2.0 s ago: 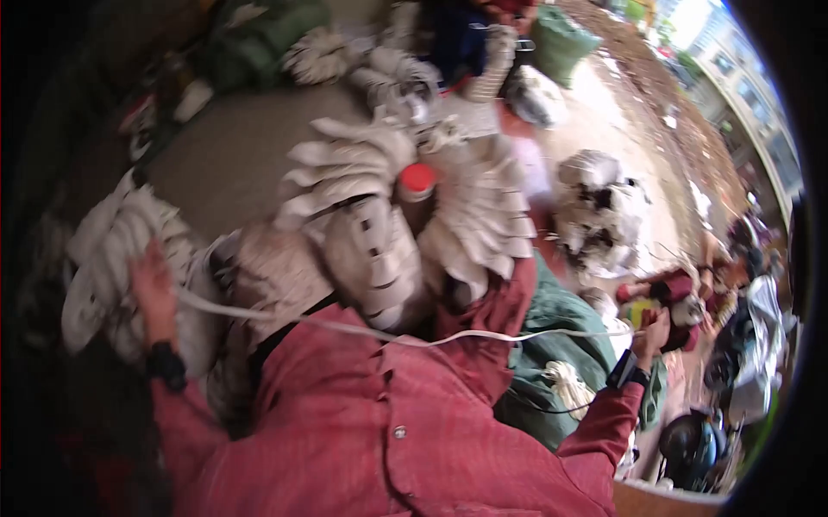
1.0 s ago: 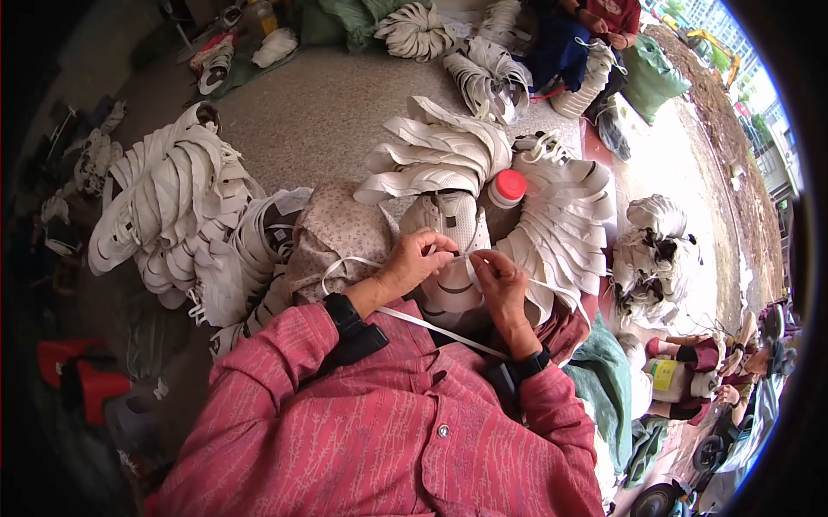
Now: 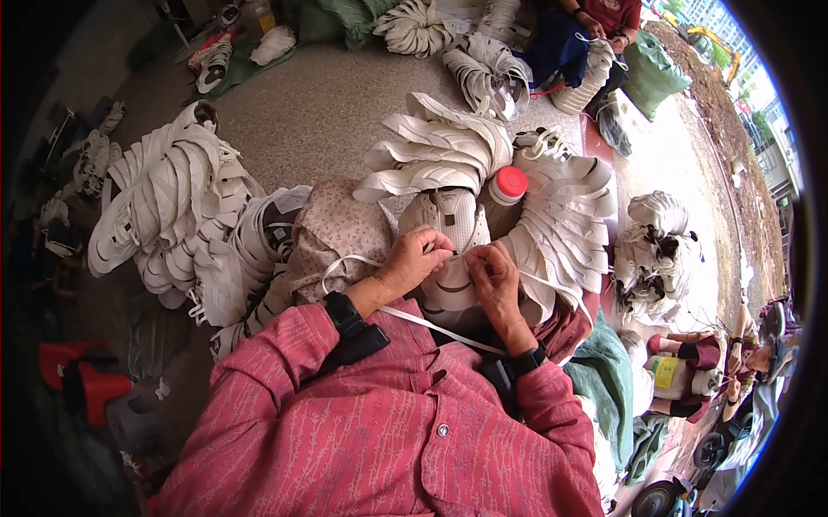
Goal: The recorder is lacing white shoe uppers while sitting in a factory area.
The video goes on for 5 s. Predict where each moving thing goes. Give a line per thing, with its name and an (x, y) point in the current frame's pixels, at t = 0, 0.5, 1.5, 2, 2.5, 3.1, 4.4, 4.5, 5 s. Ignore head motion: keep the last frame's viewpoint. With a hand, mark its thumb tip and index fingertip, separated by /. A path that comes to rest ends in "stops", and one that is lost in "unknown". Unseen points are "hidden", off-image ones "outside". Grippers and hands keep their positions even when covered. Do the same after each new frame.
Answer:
white shoelace: (433, 327) (433, 327) (413, 290) (442, 256) (451, 249) (460, 253) (470, 257) (469, 258) (457, 255)
left hand: (448, 253)/(449, 251) (445, 255)/(445, 247) (184, 206)/(194, 201) (199, 219)/(206, 205) (153, 249)/(151, 240) (451, 249)/(454, 248) (469, 241)/(469, 235) (471, 248)/(470, 245) (434, 212)/(435, 210)
right hand: (468, 259)/(471, 257) (459, 259)/(461, 252) (506, 294)/(504, 298) (702, 350)/(697, 352) (691, 353)/(690, 341) (478, 257)/(480, 258) (478, 267)/(478, 243) (477, 268)/(485, 249) (480, 264)/(485, 248)

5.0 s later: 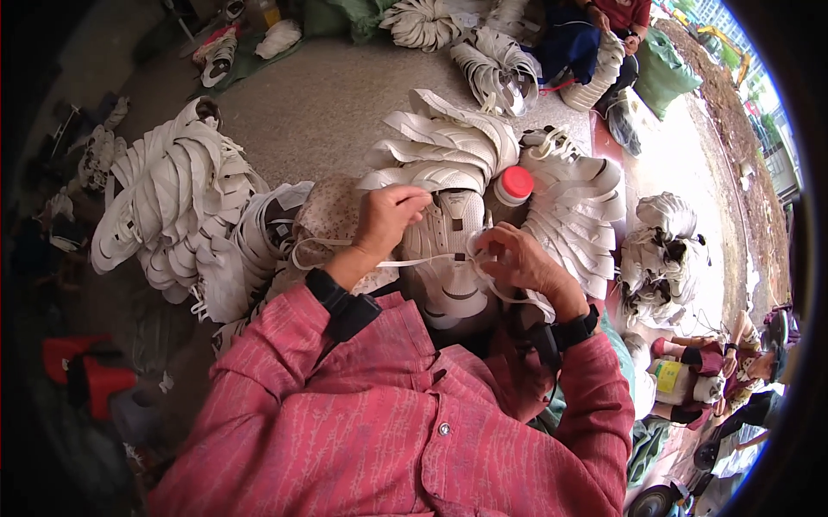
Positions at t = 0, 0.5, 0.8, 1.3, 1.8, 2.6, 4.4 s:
white shoelace: (459, 257) (448, 254) (449, 254) (436, 255) (451, 257) stops
left hand: (436, 213)/(438, 210) (438, 259)/(438, 273) (442, 256)/(434, 260) (430, 250)/(427, 270) (442, 252)/(434, 253) (444, 258)/(443, 234) (442, 203)/(452, 212)
right hand: (483, 266)/(488, 250) (459, 238)/(465, 232) (463, 235)/(465, 234) (455, 267)/(453, 260) (457, 256)/(456, 252) (462, 240)/(457, 238) (445, 192)/(440, 182)

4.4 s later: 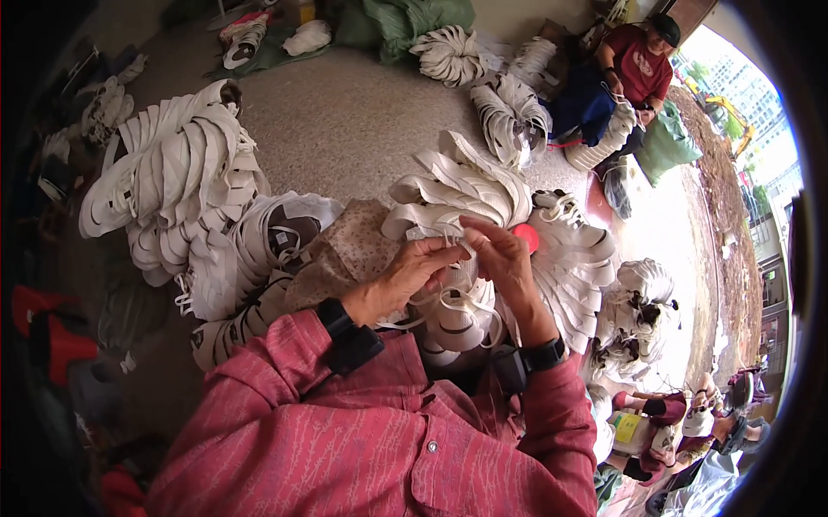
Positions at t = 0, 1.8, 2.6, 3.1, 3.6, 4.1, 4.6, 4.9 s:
white shoelace: (459, 297) (475, 301) (470, 301) (461, 297) (466, 302) (470, 303) stops
left hand: (461, 249)/(467, 259) (442, 344)/(452, 342) (482, 376)/(477, 378) (284, 242)/(275, 251) (472, 289)/(471, 285) (475, 293)/(473, 291) stops

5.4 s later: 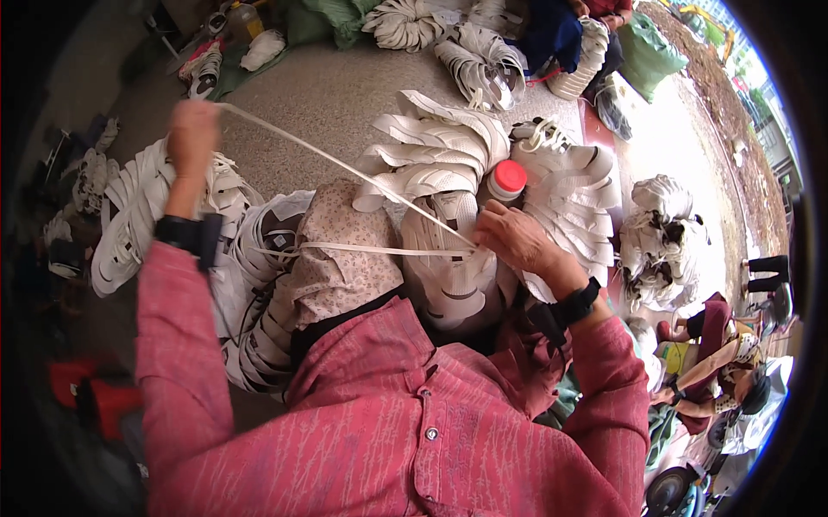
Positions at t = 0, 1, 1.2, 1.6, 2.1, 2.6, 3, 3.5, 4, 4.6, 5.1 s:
left hand: (207, 111)/(206, 113) (441, 237)/(442, 224) (448, 232)/(445, 221) (449, 229)/(442, 218) (458, 197)/(449, 191) (374, 236)/(399, 254) (384, 339)/(398, 345) (395, 331)/(411, 334) (420, 234)/(436, 249) (446, 240)/(454, 232) (461, 258)/(445, 239)
right hand: (478, 240)/(484, 234) (468, 253)/(469, 248) (470, 246)/(470, 236) (478, 245)/(478, 234) (468, 242)/(465, 229) (545, 223)/(535, 220) (610, 240)/(613, 229) (468, 254)/(469, 248) (476, 253)/(472, 249) (468, 254)/(468, 244) (485, 248)/(489, 239)

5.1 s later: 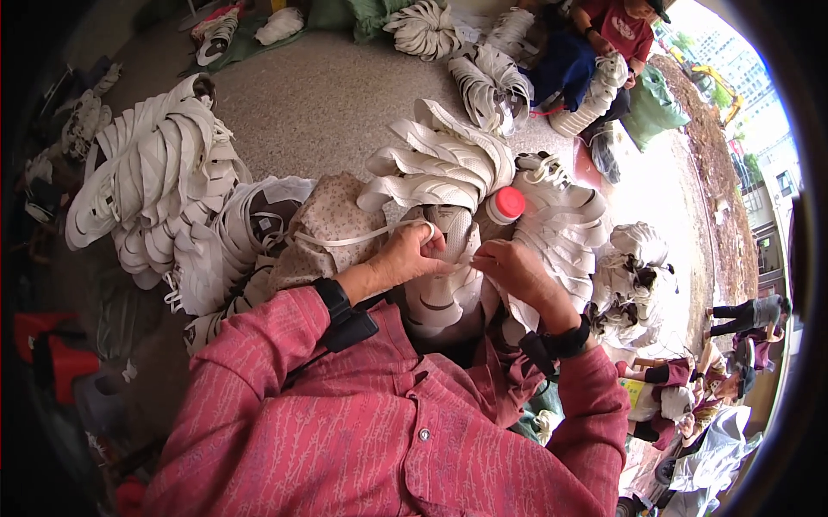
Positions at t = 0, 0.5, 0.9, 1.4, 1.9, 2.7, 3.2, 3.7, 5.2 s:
white shoelace: (455, 265) (450, 259) (445, 265) (445, 279) (454, 266) (446, 272) (441, 269) (441, 265) (456, 257)
white shoe upper with black tabs: (441, 265) (439, 265) (442, 267) (438, 271) (447, 272) (456, 273) (455, 272) (451, 268) (472, 260)
left hand: (451, 272)/(437, 251) (453, 266)/(436, 249) (256, 162)/(290, 174) unknown
right hand: (475, 266)/(481, 257) (458, 227)/(464, 223) (476, 228)/(476, 225) (465, 272)/(451, 264) (470, 272)/(472, 265) (461, 268)/(477, 262) (456, 269)/(473, 261) (456, 269)/(474, 262) (495, 198)/(494, 199)

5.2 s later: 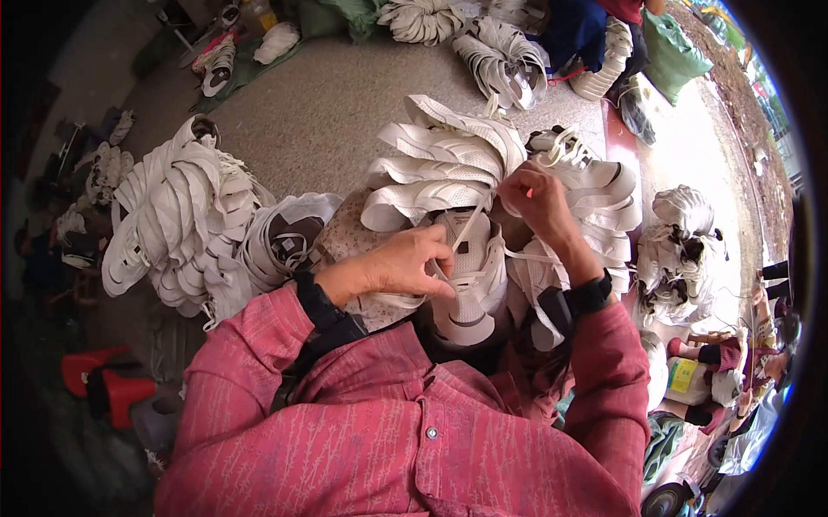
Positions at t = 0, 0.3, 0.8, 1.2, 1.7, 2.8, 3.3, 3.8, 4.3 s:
white shoelace: (468, 262) (473, 277) (499, 251) (494, 251) (508, 253) (495, 249) (467, 265) (459, 264) (471, 260)
white shoe upper with black tabs: (467, 277) (470, 284) (454, 285) (450, 284) (449, 284) (431, 280) (431, 280) (431, 280) (447, 281)
left hand: (448, 292)/(442, 271) (453, 284)/(448, 274) (462, 267)/(463, 272) (449, 259)/(465, 260) (444, 254)/(460, 251) (516, 283)/(517, 271) (322, 259)/(339, 287) (313, 274)/(305, 286) (464, 241)/(471, 238)
right hand: (506, 190)/(504, 192) (506, 185)/(495, 194) (733, 169)/(735, 169) (721, 152)/(715, 133) (717, 191)/(713, 172) (721, 195)/(713, 176) (718, 226)/(709, 210) (652, 215)/(644, 208) (505, 266)/(508, 272)

